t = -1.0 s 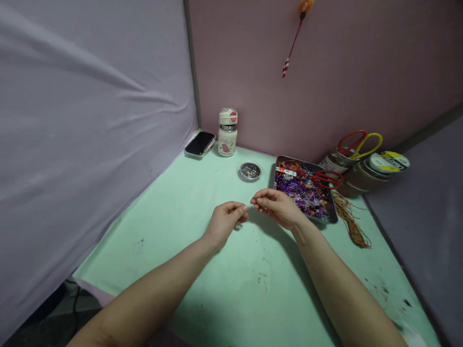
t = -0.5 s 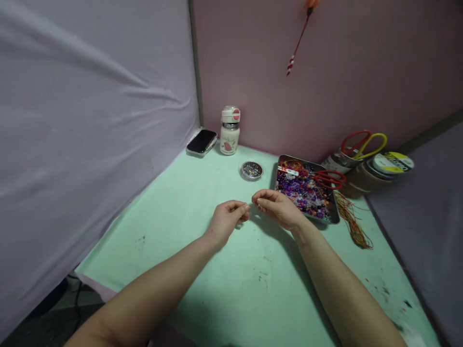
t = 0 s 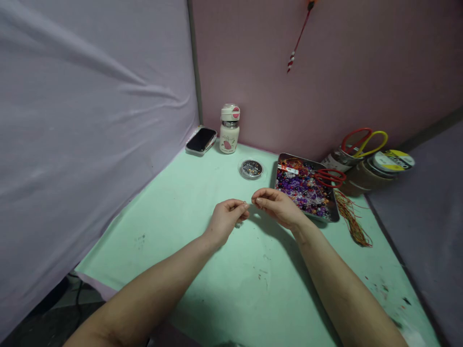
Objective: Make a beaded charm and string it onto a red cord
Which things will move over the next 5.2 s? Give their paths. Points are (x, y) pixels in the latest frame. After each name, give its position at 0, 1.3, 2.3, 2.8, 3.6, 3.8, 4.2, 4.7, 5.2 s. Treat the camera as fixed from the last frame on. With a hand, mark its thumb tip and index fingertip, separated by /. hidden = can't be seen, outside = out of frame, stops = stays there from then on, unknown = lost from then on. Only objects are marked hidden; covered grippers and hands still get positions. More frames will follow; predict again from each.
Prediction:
small clear beaded charm on transparent line: (239, 224) (239, 226) hidden hidden (249, 202) (247, 212) (247, 207) stops
left hand: (251, 203)/(249, 208) (253, 205)/(252, 208) (253, 208)/(254, 201) (253, 205)/(254, 207) (241, 201)/(245, 200) (244, 208)/(248, 205) (243, 207)/(248, 201) (245, 204)/(248, 199) (245, 204)/(248, 198)
right hand: (256, 200)/(254, 197) (251, 199)/(251, 202) (253, 199)/(253, 202) (262, 186)/(252, 187) (254, 196)/(253, 198) (249, 204)/(247, 206) (251, 200)/(246, 200) (253, 200)/(248, 203) (254, 199)/(251, 204)

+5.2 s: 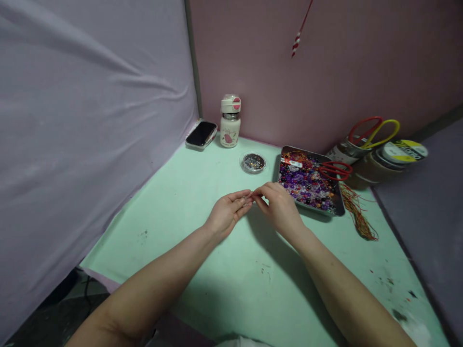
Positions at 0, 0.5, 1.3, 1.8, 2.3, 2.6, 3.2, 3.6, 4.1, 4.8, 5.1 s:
small clear beaded charm on transparent line: (246, 200) (247, 201) (248, 203) (251, 206) (253, 209) (255, 211) (254, 216) (248, 206) (241, 195) (241, 185) (243, 187)
left hand: (247, 199)/(250, 193) (248, 200)/(251, 193) (249, 201)/(249, 189) (250, 210)/(240, 191) (251, 213)/(241, 192) (261, 212)/(263, 206) (258, 210)/(266, 213) (239, 191)/(255, 199) (230, 188)/(240, 188) (231, 188)/(235, 178) (237, 190)/(239, 180)
right hand: (256, 194)/(253, 198) (255, 196)/(252, 200) (252, 200)/(247, 197) (250, 205)/(245, 206) (250, 208)/(248, 212) (254, 195)/(254, 199) (251, 194)/(252, 197) (259, 186)/(260, 190) (258, 190)/(259, 193) (249, 200)/(244, 201) (268, 192)/(264, 194)

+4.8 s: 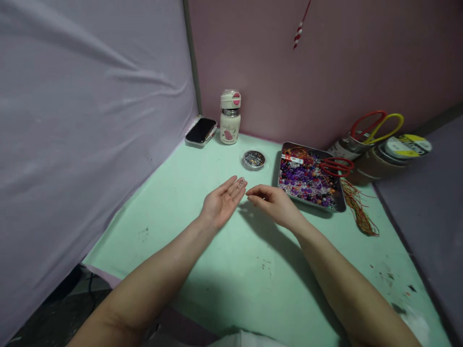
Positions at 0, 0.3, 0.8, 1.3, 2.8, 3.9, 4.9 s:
small clear beaded charm on transparent line: (241, 182) (243, 184) (249, 190) (249, 192) (247, 189) (248, 198) (256, 206)
left hand: (231, 184)/(235, 175) (237, 187)/(239, 177) (245, 193)/(246, 182) (246, 194)/(247, 183) (244, 191)/(244, 181) (245, 195)/(246, 183) (256, 206)/(250, 193)
right hand: (249, 197)/(245, 197) (268, 189)/(264, 190) (269, 192)/(263, 194) (259, 190)/(256, 192) (255, 195)/(252, 199) (251, 195)/(248, 197) (257, 202)/(256, 205)

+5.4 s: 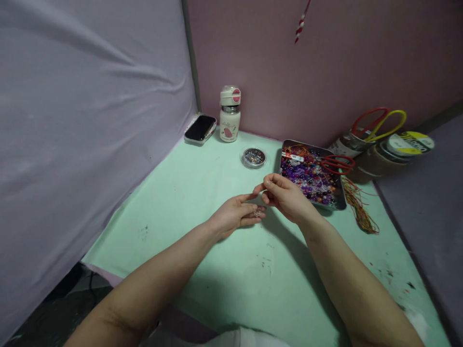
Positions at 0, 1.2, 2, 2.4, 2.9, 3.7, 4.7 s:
small clear beaded charm on transparent line: (260, 209) (253, 197) (251, 198) (264, 182) (253, 195) (250, 189) (251, 190)
left hand: (260, 205)/(261, 196) (240, 196)/(246, 195) (251, 191)/(235, 201) (230, 178)/(224, 178) (252, 197)/(251, 203) (252, 191)/(247, 197) (253, 192)/(251, 198)
right hand: (263, 179)/(267, 185) (259, 195)/(260, 192) (254, 197)/(261, 208) (269, 183)/(273, 192) (258, 196)/(262, 205) unknown

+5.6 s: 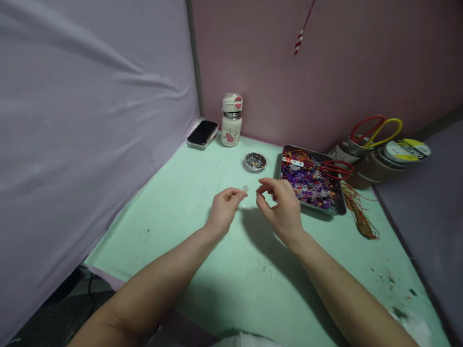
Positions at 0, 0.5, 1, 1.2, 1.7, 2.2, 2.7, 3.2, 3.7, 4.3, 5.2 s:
small clear beaded charm on transparent line: (245, 189) (245, 189) (247, 191) (246, 191) (245, 189) (246, 191) (248, 190) (247, 190) (248, 192) (255, 198) (252, 196)
left hand: (247, 190)/(246, 195) (246, 190)/(246, 196) (247, 191)/(247, 197) (247, 192)/(247, 198) (246, 190)/(246, 195) (248, 192)/(248, 198) (250, 194)/(249, 200) (249, 193)/(250, 200) (249, 194)/(249, 201) (256, 201)/(256, 207) (252, 198)/(251, 205)
right hand: (262, 193)/(257, 183) (258, 197)/(251, 184) (258, 196)/(252, 183) (257, 196)/(251, 184) (257, 196)/(252, 185) (257, 196)/(252, 184) (255, 195)/(254, 186) (256, 193)/(258, 183) (255, 193)/(253, 190) (255, 200)/(252, 191) (265, 179)/(263, 184)

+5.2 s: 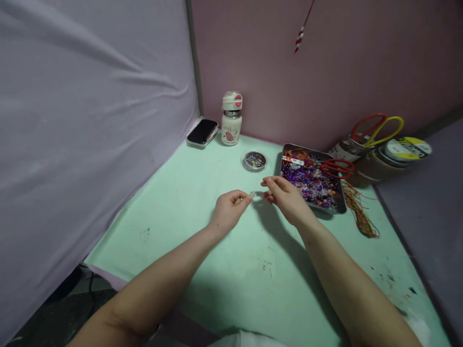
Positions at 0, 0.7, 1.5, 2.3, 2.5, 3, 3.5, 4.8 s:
left hand: (252, 197)/(251, 204) (252, 203)/(254, 206) (236, 182)/(235, 186) (238, 182)/(234, 182) (241, 186)/(239, 187) (243, 195)/(243, 197) stops
right hand: (265, 178)/(263, 183) (254, 193)/(257, 196) (256, 185)/(258, 187) (252, 188)/(253, 190) stops

